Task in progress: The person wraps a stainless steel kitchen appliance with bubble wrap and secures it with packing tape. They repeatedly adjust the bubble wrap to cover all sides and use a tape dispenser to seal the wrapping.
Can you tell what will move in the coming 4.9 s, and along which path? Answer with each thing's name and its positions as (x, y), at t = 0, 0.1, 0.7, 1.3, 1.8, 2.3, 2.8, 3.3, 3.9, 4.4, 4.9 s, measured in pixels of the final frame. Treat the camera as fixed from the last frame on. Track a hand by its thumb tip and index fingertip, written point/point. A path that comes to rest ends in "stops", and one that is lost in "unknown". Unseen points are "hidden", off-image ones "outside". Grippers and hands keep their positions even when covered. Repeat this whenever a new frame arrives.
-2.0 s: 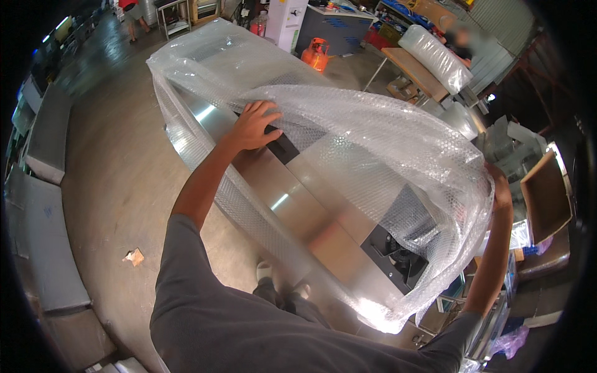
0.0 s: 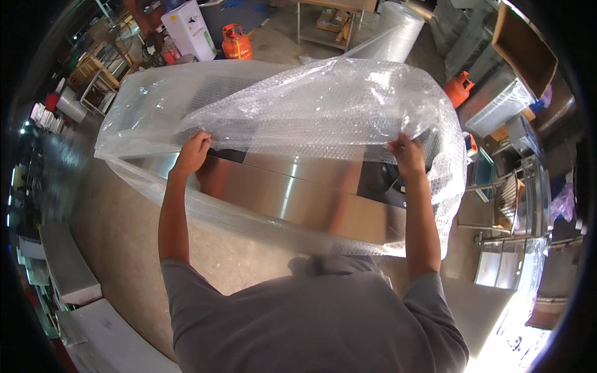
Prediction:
clear bubble wrap sheet: (289, 107) (289, 111) (318, 112) (334, 115) (335, 125) (311, 130) (346, 151) (386, 165) (189, 155) (337, 126) (373, 130)
left hand: (208, 139)/(207, 138) (213, 136)/(207, 138) (216, 132)/(211, 126) (204, 131)/(204, 120) (203, 130)/(203, 115) (221, 135)/(206, 127) (285, 197)/(263, 190) (455, 241)/(440, 237) (503, 308)/(490, 333) (545, 156)/(550, 158) (497, 150)/(494, 138)
right hand: (402, 130)/(401, 131) (394, 143)/(396, 144) (439, 183)/(442, 166) (464, 167)/(466, 161) (452, 183)/(450, 174) (497, 233)/(488, 228) (449, 150)/(443, 143) (486, 137)/(471, 137) outside (440, 97)/(432, 99) (484, 159)/(496, 129)

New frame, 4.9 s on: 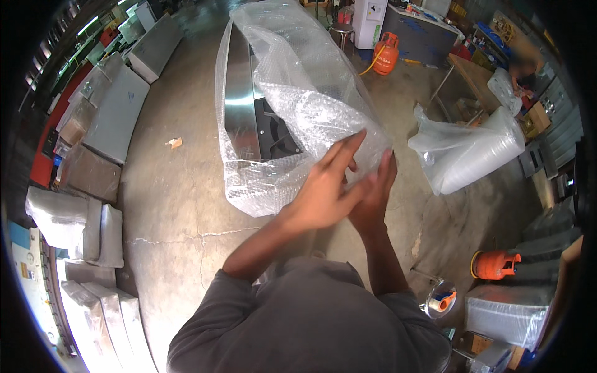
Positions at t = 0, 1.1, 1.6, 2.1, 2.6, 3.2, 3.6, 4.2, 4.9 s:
clear bubble wrap sheet: (308, 93) (346, 106) (312, 155) (297, 130) stops
orange and blue tape dispenser: (443, 301) (443, 301) (443, 301) (443, 301) (443, 301) (443, 303) (448, 258) (429, 118) (360, 26)
left hand: (362, 178)/(355, 138) (266, 223)/(271, 227) (286, 253)/(292, 257) (262, 245)/(262, 238) (272, 259)/(270, 258) (347, 271)/(337, 271) (393, 195)/(384, 199) (369, 64)/(366, 68) outside
right hand: (343, 179)/(385, 148) (474, 128)/(470, 115) (321, 269)/(303, 256) (270, 280)/(275, 264) (374, 310)/(372, 307) (443, 289)/(441, 294) (440, 246)/(438, 253) (426, 120)/(428, 124) (360, 28)/(364, 32)

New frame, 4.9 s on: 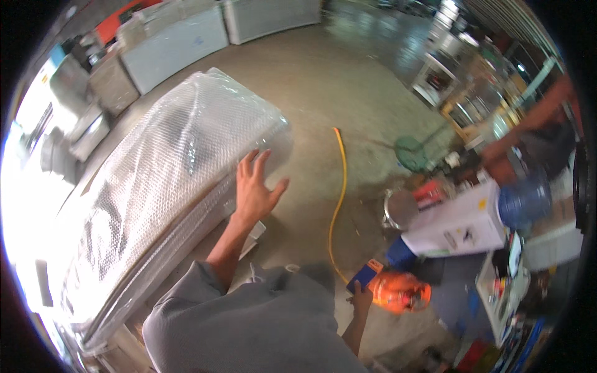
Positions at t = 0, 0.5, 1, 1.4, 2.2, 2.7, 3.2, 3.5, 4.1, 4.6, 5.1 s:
clear bubble wrap sheet: (168, 177) (168, 177) (168, 177) (160, 174) (181, 170) (179, 174) (168, 178) stops
orange and blue tape dispenser: (365, 277) (341, 113) (215, 51) (191, 108) (192, 115) (192, 115) (192, 115) (192, 115) (189, 112) (266, 79) (280, 80)
left hand: (280, 180)/(264, 152) (275, 140)/(266, 128) (278, 138)/(275, 134) (270, 139)/(264, 152) (280, 165)/(289, 172) (255, 132)/(249, 143) (242, 132)/(221, 147) (238, 132)/(215, 145) (229, 133)/(206, 149) (229, 103)/(206, 104) (256, 80)/(249, 89)
right hand: (357, 280)/(356, 286) (340, 128)/(345, 133) (226, 67)/(226, 61) (206, 111)/(193, 106) (194, 84)/(197, 85) (198, 85)/(191, 82) (191, 96)/(178, 92) (192, 99)/(179, 100) (201, 113)/(192, 106) (275, 80)/(268, 84) (290, 80)/(281, 83)

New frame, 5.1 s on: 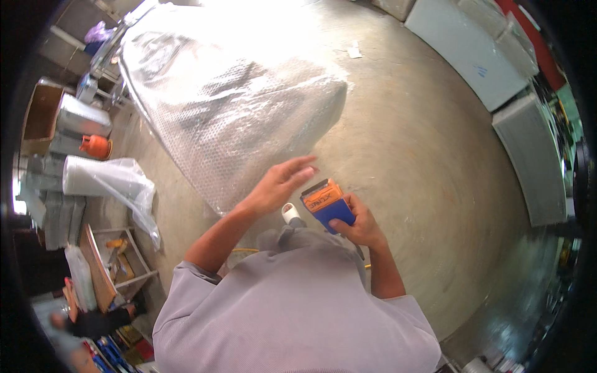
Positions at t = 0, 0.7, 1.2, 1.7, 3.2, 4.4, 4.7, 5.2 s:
orange and blue tape dispenser: (328, 206) (309, 179) (300, 169) (305, 175) (266, 211) (343, 205) (361, 175) (337, 135)
left hand: (304, 168)/(307, 159) (263, 113)/(263, 110) (263, 114)/(256, 91) (260, 113)/(251, 90) (219, 164)/(195, 144) (332, 180)/(331, 174) (343, 143)/(347, 138) (304, 77)/(302, 54)
right hand: (331, 221)/(336, 206) (311, 184)/(319, 183) (300, 168)/(302, 177) (302, 173)/(316, 180) (264, 214)/(271, 216) (343, 216)/(345, 203) (360, 186)/(362, 177) (335, 135)/(339, 147)

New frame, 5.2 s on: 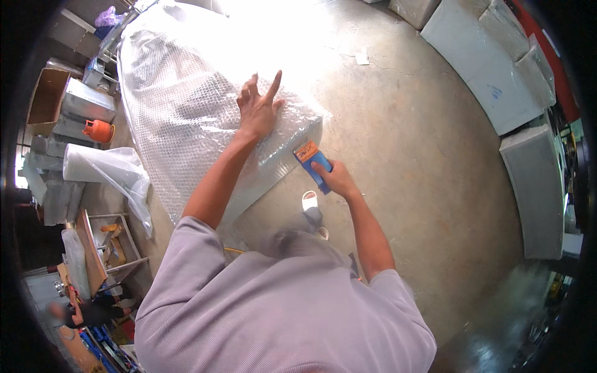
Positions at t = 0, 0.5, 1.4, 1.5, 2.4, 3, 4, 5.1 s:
clear bubble wrap sheet: (205, 112) (205, 112) (205, 112) (205, 112) (205, 112) (205, 112) (205, 112) (113, 12)
orange and blue tape dispenser: (314, 165) (338, 184) (390, 94) (385, 86) (323, 30) outside hidden outside
left hand: (282, 101)/(280, 75) (282, 108)/(281, 83) (237, 82)/(205, 85) (232, 77)/(201, 81) outside outside (152, 16)/(148, 13) outside
right hand: (312, 165)/(317, 175) (323, 186)/(339, 186) (390, 95)/(398, 102) (385, 87)/(394, 94) (318, 31)/(328, 37) outside (144, 7)/(144, 8) (89, 31)/(87, 39)

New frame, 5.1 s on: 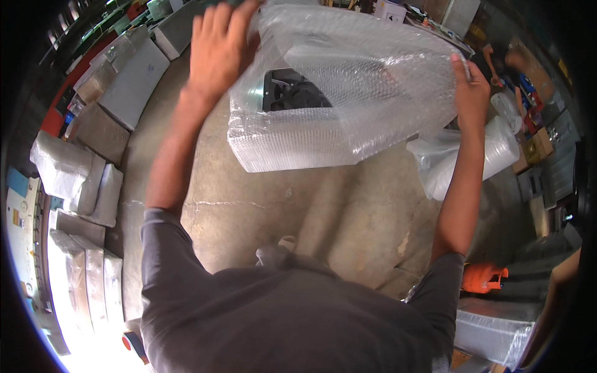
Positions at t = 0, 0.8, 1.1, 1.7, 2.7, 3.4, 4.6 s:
clear bubble wrap sheet: (359, 70) (365, 87) (373, 107) (359, 126) (374, 125) (386, 81) (386, 95)
left hand: (257, 29)/outside (345, 167)/(330, 138) (326, 194)/(298, 182) (311, 213)/(309, 216) (256, 234)/(265, 240) (395, 183)/(391, 186) (276, 237)/(283, 235)
right hand: (452, 58)/(454, 63) (419, 116)/(426, 102) (441, 126)/(441, 112) (409, 154)/(388, 131) (507, 51)/(504, 55) (507, 72)/(505, 71) (518, 36)/(514, 38)

